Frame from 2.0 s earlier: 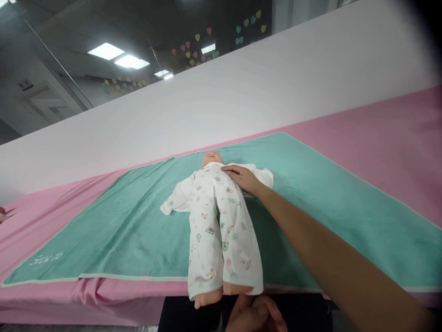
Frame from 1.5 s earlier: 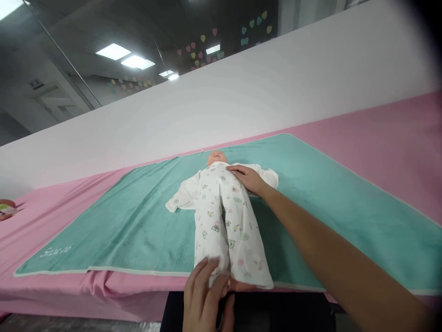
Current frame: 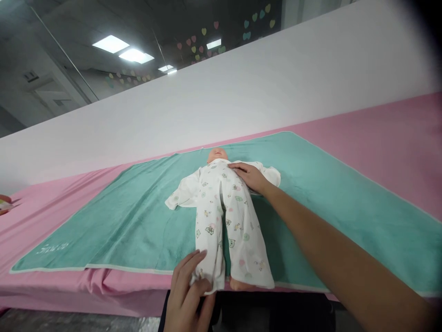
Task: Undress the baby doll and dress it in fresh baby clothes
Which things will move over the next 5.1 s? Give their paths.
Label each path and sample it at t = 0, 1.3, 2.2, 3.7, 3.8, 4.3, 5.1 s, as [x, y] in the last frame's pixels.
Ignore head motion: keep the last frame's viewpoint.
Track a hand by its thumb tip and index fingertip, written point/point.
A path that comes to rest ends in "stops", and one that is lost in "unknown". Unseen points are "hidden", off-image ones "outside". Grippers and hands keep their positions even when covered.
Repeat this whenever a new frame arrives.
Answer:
left hand: [208, 285]/[211, 292] [213, 291]/[222, 296] [215, 290]/[221, 296] [214, 288]/[221, 296] [214, 288]/[221, 296] [214, 288]/[221, 296] [186, 191]/[189, 184]

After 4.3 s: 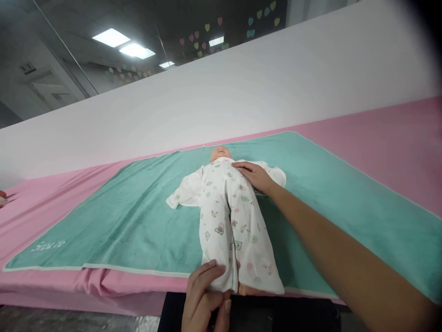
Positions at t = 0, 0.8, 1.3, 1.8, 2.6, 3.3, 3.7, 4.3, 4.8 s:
white printed baby shirt: [224, 178] [224, 178] [224, 178] [223, 177] [220, 176] [220, 172] [216, 175] stops
left hand: [220, 293]/[228, 302] [190, 190]/[193, 183] [198, 177]/[200, 172] [186, 175]/[184, 187] [184, 175]/[189, 172] [189, 174]/[187, 171] [200, 178]/[201, 172] [205, 179]/[202, 185] [205, 173]/[211, 178]
right hand: [241, 169]/[233, 166] [242, 168]/[234, 166] [242, 170]/[235, 166] [254, 165]/[254, 162] [253, 161]/[255, 159] [245, 159]/[244, 145] [227, 163]/[220, 165] [219, 181]/[211, 177] [220, 180]/[212, 177]

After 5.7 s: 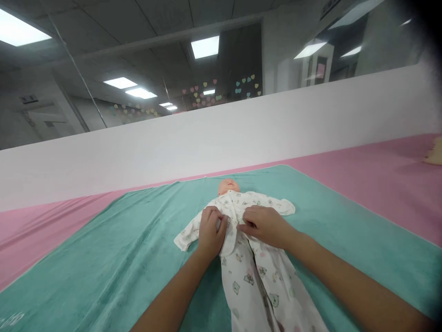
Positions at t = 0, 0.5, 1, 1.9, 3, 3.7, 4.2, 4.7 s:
left hand: [224, 217]/[224, 221] [226, 220]/[221, 231] [223, 218]/[223, 227] [231, 195]/[232, 195] [235, 192]/[235, 193] [234, 193]/[231, 194] stops
right hand: [240, 228]/[255, 229] [252, 234]/[256, 243] [231, 198]/[234, 198] [237, 193]/[234, 196] [237, 192]/[236, 192] [235, 195]/[234, 195] stops

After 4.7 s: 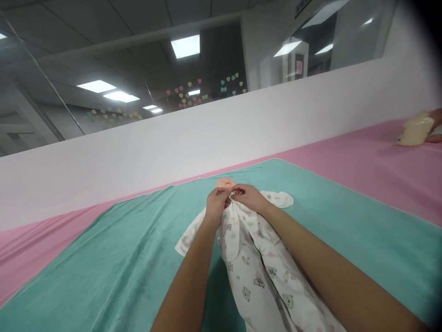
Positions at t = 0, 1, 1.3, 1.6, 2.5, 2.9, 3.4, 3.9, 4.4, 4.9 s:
left hand: [232, 190]/[229, 192] [230, 197]/[225, 193] [230, 195]/[226, 192] [231, 195]/[226, 193] [230, 197]/[228, 192] [229, 211]/[233, 206] [233, 211]/[238, 206] [233, 210]/[236, 205] [233, 210]/[234, 207] [233, 211]/[235, 209]
right hand: [233, 197]/[230, 194] [232, 197]/[230, 194] [234, 197]/[235, 196] [235, 196]/[237, 198] [235, 194]/[233, 197] [239, 211]/[242, 207] [243, 207]/[242, 208] [244, 208]/[237, 206] stops

